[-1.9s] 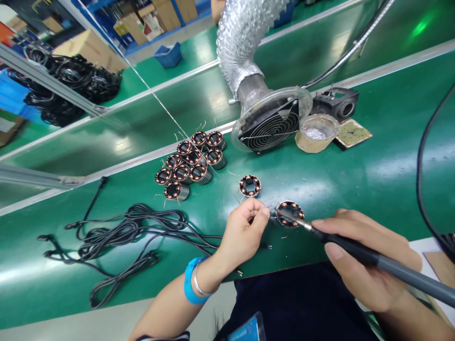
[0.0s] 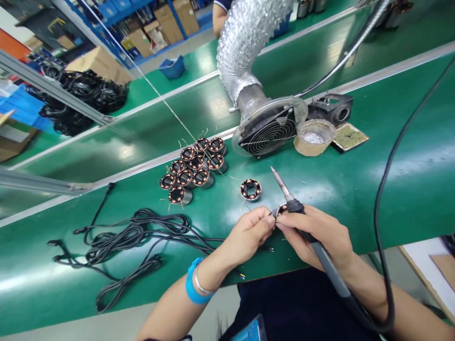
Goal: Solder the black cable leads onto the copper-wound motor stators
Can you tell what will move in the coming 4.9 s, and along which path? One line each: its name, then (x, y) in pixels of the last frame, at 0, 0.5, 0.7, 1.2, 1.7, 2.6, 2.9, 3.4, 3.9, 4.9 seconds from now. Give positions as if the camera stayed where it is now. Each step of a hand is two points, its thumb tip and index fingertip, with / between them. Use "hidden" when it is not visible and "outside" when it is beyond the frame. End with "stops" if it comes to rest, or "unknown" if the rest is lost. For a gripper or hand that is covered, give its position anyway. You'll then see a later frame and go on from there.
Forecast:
soldering iron: (314, 242) (316, 241) (320, 243) (374, 265) (368, 276) (384, 220) (371, 176) (320, 224) (312, 229) (304, 227)
left hand: (277, 214)/(268, 230) (272, 212)/(264, 226) (271, 212)/(262, 225) (271, 213)/(264, 227) (273, 214)/(265, 229) (274, 215)/(265, 229) (274, 214)/(266, 229) (273, 215)/(267, 223) (277, 215)/(274, 223) (281, 244)/(287, 225)
right hand: (289, 226)/(283, 221) (289, 218)/(282, 217) (294, 222)/(286, 218) (334, 245)/(321, 232) (327, 252)/(311, 241) (344, 202)/(343, 187) (342, 161)/(344, 144) (291, 217)/(290, 211) (285, 219)/(283, 210) (285, 210)/(275, 207)

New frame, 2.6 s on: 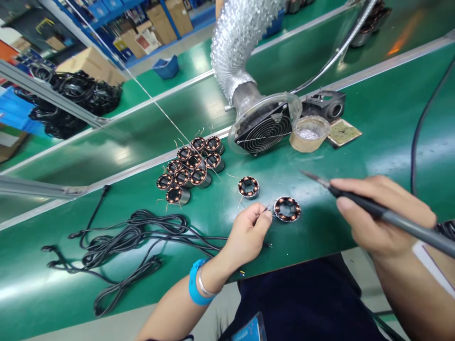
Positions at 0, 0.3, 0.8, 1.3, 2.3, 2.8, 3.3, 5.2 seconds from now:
soldering iron: (377, 210) (364, 169) (316, 218) (309, 223) (301, 221) (331, 215) (318, 208) hidden
copper-wound motor stator: (287, 209) (287, 209) (285, 208) (284, 208) (282, 218) (301, 250) stops
copper-wound motor stator: (248, 188) (248, 188) (248, 188) (248, 188) (248, 188) (250, 188) (295, 205) hidden
black power cable: (118, 242) (118, 242) (118, 242) (118, 242) (118, 242) (118, 242) (118, 242) (128, 246)
left hand: (271, 211)/(263, 225) (272, 210)/(264, 225) (270, 211)/(264, 219) (274, 210)/(272, 219) (278, 239)/(284, 220) (237, 186)/(244, 185) (275, 202)/(269, 214) (176, 244)/(183, 238)
right hand: (339, 195)/(336, 180) (336, 156)/(338, 139) (288, 212)/(286, 206) (282, 214)/(279, 206) (282, 206)/(272, 202) (298, 215)/(297, 202) (292, 218)/(287, 190) unknown

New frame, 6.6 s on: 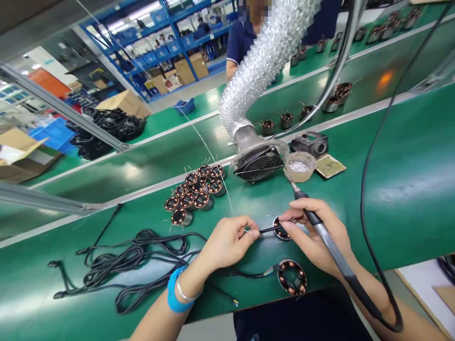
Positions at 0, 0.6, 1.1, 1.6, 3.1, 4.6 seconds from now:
soldering iron: (321, 229) (304, 231) (287, 241) (292, 221) (324, 230) (319, 248)
copper-wound motor stator: (284, 228) (288, 229) (270, 228) (276, 227) (278, 222) (278, 222)
black power cable: (128, 260) (114, 259) (114, 255) (116, 253) (151, 231) (159, 229)
left hand: (257, 228)/(257, 233) (270, 224)/(269, 239) (258, 212)/(260, 225) (268, 229)/(266, 237) (263, 214)/(263, 222) (265, 213)/(264, 222)
right hand: (284, 224)/(289, 205) (274, 223)/(278, 213) (263, 232)/(267, 219) (272, 217)/(263, 208) (300, 224)/(293, 216) (297, 237)/(286, 226)

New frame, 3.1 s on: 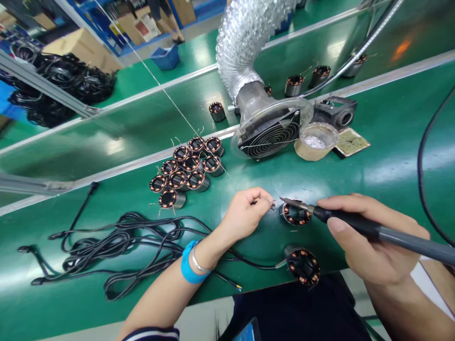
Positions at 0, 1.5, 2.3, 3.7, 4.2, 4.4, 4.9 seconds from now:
soldering iron: (371, 228) (360, 250) (370, 252) (351, 229) (323, 231) (322, 233) (320, 228)
left hand: (273, 199)/(270, 208) (274, 198)/(272, 208) (274, 198)/(272, 208) (280, 205)/(271, 218) (281, 209)/(272, 219) (282, 208)/(273, 220) (280, 213)/(273, 218)
right hand: (329, 216)/(322, 206) (323, 231)/(312, 220) (330, 231)/(321, 220) (313, 209)/(311, 189) (293, 214)/(283, 208) (292, 214)/(282, 208) (289, 213)/(282, 202)

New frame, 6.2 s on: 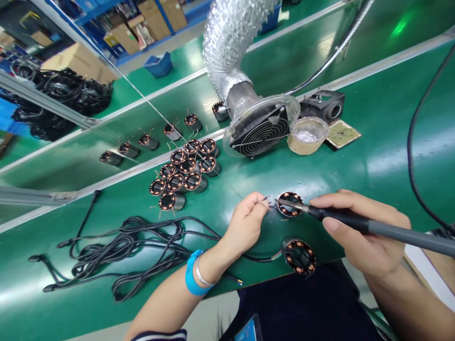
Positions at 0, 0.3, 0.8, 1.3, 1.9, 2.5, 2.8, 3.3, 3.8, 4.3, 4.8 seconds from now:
soldering iron: (363, 224) (359, 232) (367, 248) (369, 247) (320, 224) (317, 231) (319, 229) (321, 220) (342, 230) (377, 242) (374, 261)
left hand: (269, 201)/(264, 211) (269, 201)/(264, 213) (268, 202)/(263, 214) (268, 202)/(263, 214) (273, 205)/(268, 218) (275, 207)/(272, 222) (276, 206)/(270, 220) (274, 205)/(268, 220) (272, 204)/(271, 222) stops
right hand: (324, 212)/(314, 205) (321, 221)/(312, 212) (325, 230)/(310, 220) (327, 230)/(315, 220) (285, 208)/(277, 203) (285, 212)/(276, 209) (284, 211)/(280, 210) (290, 207)/(290, 200) (307, 211)/(306, 194) (334, 229)/(326, 219) (332, 241)/(317, 231)

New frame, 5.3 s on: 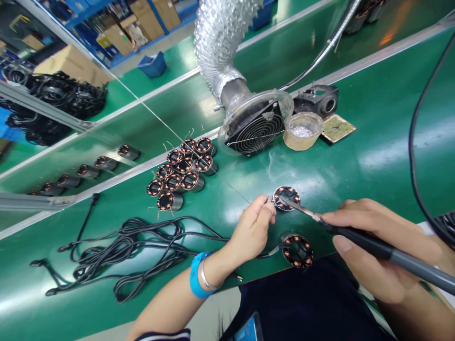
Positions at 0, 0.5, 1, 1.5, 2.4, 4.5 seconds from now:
soldering iron: (377, 247) (377, 207) (338, 205) (312, 213) (313, 213) hidden
black power cable: (135, 231) (135, 231) (135, 231) (135, 231) (135, 231) (146, 230)
black power cable: (112, 251) (109, 253) (109, 251) (113, 248) (115, 248) (131, 244)
left hand: (271, 201)/(272, 219) (271, 202)/(272, 219) (270, 201)/(272, 219) (280, 205)/(268, 208) (270, 196)/(265, 206) (123, 244)/(128, 227)
right hand: (338, 232)/(325, 220) (334, 188)/(332, 173) (307, 189)/(300, 184) (287, 202)/(283, 200) (284, 204)/(281, 195) unknown

